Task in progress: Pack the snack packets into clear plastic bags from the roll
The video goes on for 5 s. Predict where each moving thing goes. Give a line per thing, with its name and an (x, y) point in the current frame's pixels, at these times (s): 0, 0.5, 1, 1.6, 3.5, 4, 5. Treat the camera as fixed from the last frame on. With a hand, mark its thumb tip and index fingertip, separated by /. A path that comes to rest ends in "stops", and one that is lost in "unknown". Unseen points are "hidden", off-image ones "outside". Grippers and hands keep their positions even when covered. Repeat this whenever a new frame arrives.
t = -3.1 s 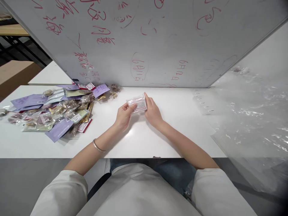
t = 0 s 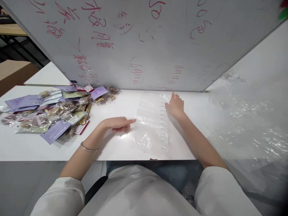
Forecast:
clear plastic bag with dark dashes: (152, 123) (148, 124) (148, 124) (148, 124) (150, 117) stops
dark brown snack packet: (113, 91) (114, 91) (118, 93) (151, 130) (152, 130) (152, 133) (154, 126)
left hand: (135, 123)/(128, 126) (119, 99)/(115, 88) (122, 95)/(122, 92) (153, 134)/(154, 125) unknown
right hand: (164, 101)/(169, 95) (145, 112)/(152, 102) (145, 110)/(149, 101) (162, 144)/(156, 125) (158, 124)/(161, 133) (158, 125)/(160, 128) (161, 124)/(165, 126)

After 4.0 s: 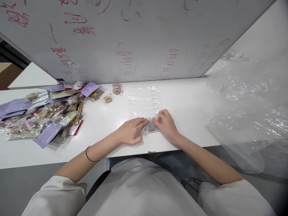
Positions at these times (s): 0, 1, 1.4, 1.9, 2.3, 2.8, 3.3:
clear plastic bag with dark dashes: (144, 110) (146, 109) (150, 112) (149, 113) (148, 117) (148, 117) (144, 103)
dark brown snack packet: (149, 127) (150, 119) (151, 123) (151, 117) (149, 117) (148, 117) (144, 104)
left hand: (144, 134)/(149, 123) (145, 128)/(149, 117) (142, 123)/(146, 122) (143, 127)/(148, 118) (138, 114)/(138, 109) (137, 122)/(141, 112) unknown
right hand: (154, 117)/(156, 120) (157, 116)/(162, 117) (160, 132)/(154, 120) (162, 115)/(161, 109) (154, 116)/(156, 113) (157, 121)/(152, 110) (150, 103)/(143, 95)

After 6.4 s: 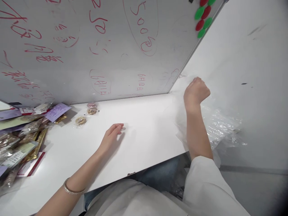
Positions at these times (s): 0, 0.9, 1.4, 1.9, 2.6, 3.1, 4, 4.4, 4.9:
large crinkled clear plastic bag: (191, 114) (123, 143) (122, 132) (134, 132) (121, 140) stops
round golden snack packet: (81, 121) (81, 121) (78, 121) (75, 121) (124, 147) (113, 146) (104, 138) (110, 138) (106, 141)
pink and brown snack packets: (92, 109) (92, 109) (92, 109) (92, 109) (89, 110) (87, 101) (96, 84) (118, 128) (122, 136)
left hand: (121, 125)/(124, 126) (105, 135)/(111, 132) (93, 120)/(89, 119) (86, 124)/(85, 118) (127, 150)/(131, 138) (116, 151)/(123, 139) (109, 142)/(115, 132) (114, 142)/(116, 134) (105, 144)/(109, 135)
right hand: (195, 82)/(193, 80) (135, 107)/(133, 109) (136, 113)/(137, 99) (141, 98)/(137, 91) (92, 115)/(92, 106) (84, 101)/(85, 99) (90, 85)/(88, 79) (117, 125)/(115, 122) (136, 131)/(122, 128)

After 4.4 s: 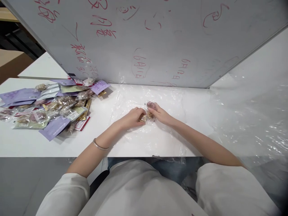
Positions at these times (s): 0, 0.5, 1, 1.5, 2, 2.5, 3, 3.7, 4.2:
large crinkled clear plastic bag: (151, 123) (151, 123) (150, 120) (150, 113) (148, 110) (148, 110) (149, 108) (151, 110) (150, 110)
round golden snack packet: (143, 118) (144, 119) (144, 119) (144, 119) (144, 119) (144, 119) (146, 108) (149, 113) (148, 111)
pink and brown snack packets: (152, 110) (155, 119) (157, 120) (157, 120) (157, 120) (157, 120) (159, 110) (161, 114) (160, 112)
left hand: (144, 123)/(146, 116) (138, 122)/(142, 116) (127, 132)/(132, 131) (120, 112)/(119, 115) (117, 112)/(114, 108) (124, 120)/(132, 114) (117, 105)/(116, 109) (121, 114)/(125, 112) (122, 103)/(121, 104)
right hand: (149, 108)/(146, 105) (165, 119)/(153, 112) (156, 152)/(151, 137) (179, 124)/(177, 123) (176, 113)/(181, 108) (174, 122)/(166, 116) (178, 107)/(181, 109) (183, 121)/(175, 115) (180, 108)/(184, 105)

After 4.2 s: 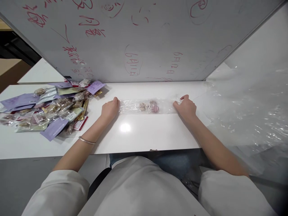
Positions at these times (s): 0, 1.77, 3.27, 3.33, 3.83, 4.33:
round golden snack packet: (143, 107) (143, 101) hidden hidden hidden hidden
pink and brown snack packets: (154, 107) (155, 98) (152, 102) (151, 100) (150, 100) (151, 104)
left hand: (118, 101)/(117, 102) (123, 109)/(129, 105) (141, 97)/(144, 95) (142, 97)/(144, 95) (142, 98)/(145, 96) (150, 114)/(153, 103)

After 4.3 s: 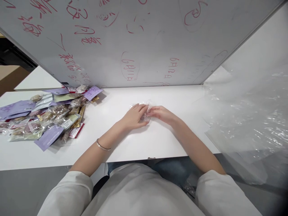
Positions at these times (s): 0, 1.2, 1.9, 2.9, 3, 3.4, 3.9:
large crinkled clear plastic bag: (145, 112) (220, 81) hidden hidden hidden hidden hidden
pink and brown snack packets: (148, 112) (219, 84) hidden hidden hidden hidden hidden
smooth clear plastic bag: hidden hidden (207, 112) (150, 110) (150, 110) (146, 118) (132, 114)
left hand: (148, 120)/(151, 109) (140, 100)/(144, 105) (146, 104)/(146, 110) (136, 104)/(133, 100) (133, 104)/(133, 100) (128, 96)/(128, 98) (141, 66)/(143, 70)
right hand: (149, 112)/(146, 112) (224, 84)/(219, 79) (217, 86)/(219, 84) (142, 126)/(142, 123) (150, 120)/(153, 116) (170, 115)/(171, 120) (160, 106)/(151, 107)

